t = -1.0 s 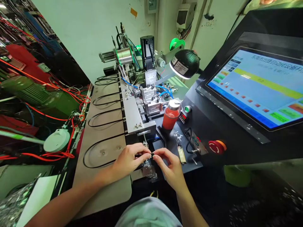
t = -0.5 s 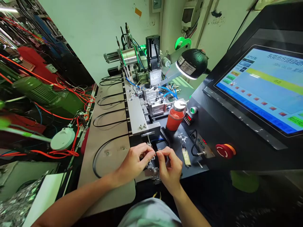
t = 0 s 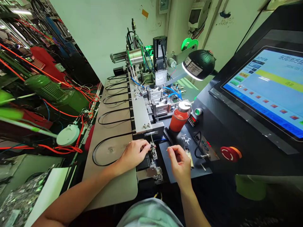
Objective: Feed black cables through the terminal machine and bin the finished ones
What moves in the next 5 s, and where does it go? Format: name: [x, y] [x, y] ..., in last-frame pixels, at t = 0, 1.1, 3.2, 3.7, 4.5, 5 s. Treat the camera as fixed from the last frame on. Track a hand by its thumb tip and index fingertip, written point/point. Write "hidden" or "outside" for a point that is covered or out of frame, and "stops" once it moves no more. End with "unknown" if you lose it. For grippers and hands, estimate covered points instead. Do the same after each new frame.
black cable: [93, 156] [88, 154] [94, 136] stops
black cable: hidden hidden [33, 205] [87, 164] [83, 178] [84, 176]
left hand: [149, 145]/[150, 151] [148, 147]/[153, 146] [82, 137]/[87, 138] [156, 154]/[155, 159] [153, 148]/[152, 153] [149, 145]/[150, 151]
right hand: [169, 148]/[168, 153] [156, 142]/[157, 150] [170, 159]/[167, 159] [162, 156]/[161, 160] [163, 150]/[162, 156] [165, 147]/[164, 154]

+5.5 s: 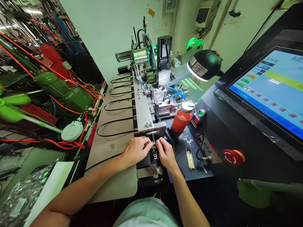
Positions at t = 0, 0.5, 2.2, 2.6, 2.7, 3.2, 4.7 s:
black cable: [87, 170] [87, 164] hidden [86, 142] [87, 143] [91, 149] [95, 153]
right hand: [157, 141]/[159, 150] [157, 141]/[159, 149] [169, 156]/[165, 160] [169, 157]/[164, 159] [169, 157]/[165, 155] [161, 154]/[160, 160] [164, 144]/[163, 151]

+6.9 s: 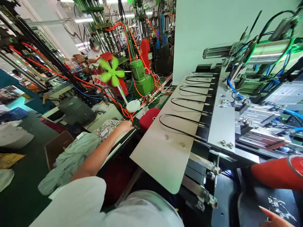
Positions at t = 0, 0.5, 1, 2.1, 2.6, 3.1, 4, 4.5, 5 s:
black cable: hidden hidden [118, 133] [158, 136] [149, 140] [148, 140] [150, 140] [152, 134] [151, 132]
left hand: [134, 124]/[132, 126] [128, 128]/[125, 130] [144, 113]/[145, 115] [227, 174]/[222, 177] [212, 160]/[208, 165] [213, 161]/[209, 166] [214, 161]/[209, 165] [210, 164]/[216, 168] [204, 158]/[201, 159]

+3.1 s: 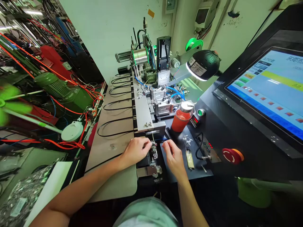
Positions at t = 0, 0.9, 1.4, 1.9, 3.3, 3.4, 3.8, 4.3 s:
black cable: [86, 172] [87, 170] [88, 162] [89, 159] [90, 144] [90, 143] [95, 151] [101, 160]
right hand: [165, 143]/[163, 151] [156, 140]/[158, 149] [158, 141]/[159, 149] [169, 147]/[162, 145] [171, 153]/[165, 153] [169, 154]/[164, 155] [159, 153]/[157, 156] [163, 152]/[161, 156]

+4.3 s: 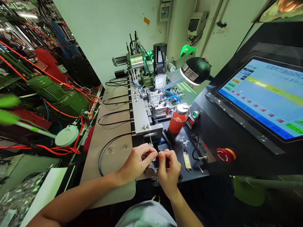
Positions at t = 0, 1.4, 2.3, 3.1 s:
black cable: [99, 164] [93, 156] [94, 156] [88, 155]
left hand: [158, 153]/[158, 159] [149, 145]/[148, 152] [149, 145]/[148, 152] [146, 148]/[149, 148]
right hand: [161, 153]/[159, 158] [160, 144]/[160, 153] [156, 143]/[157, 151] [160, 143]/[157, 149]

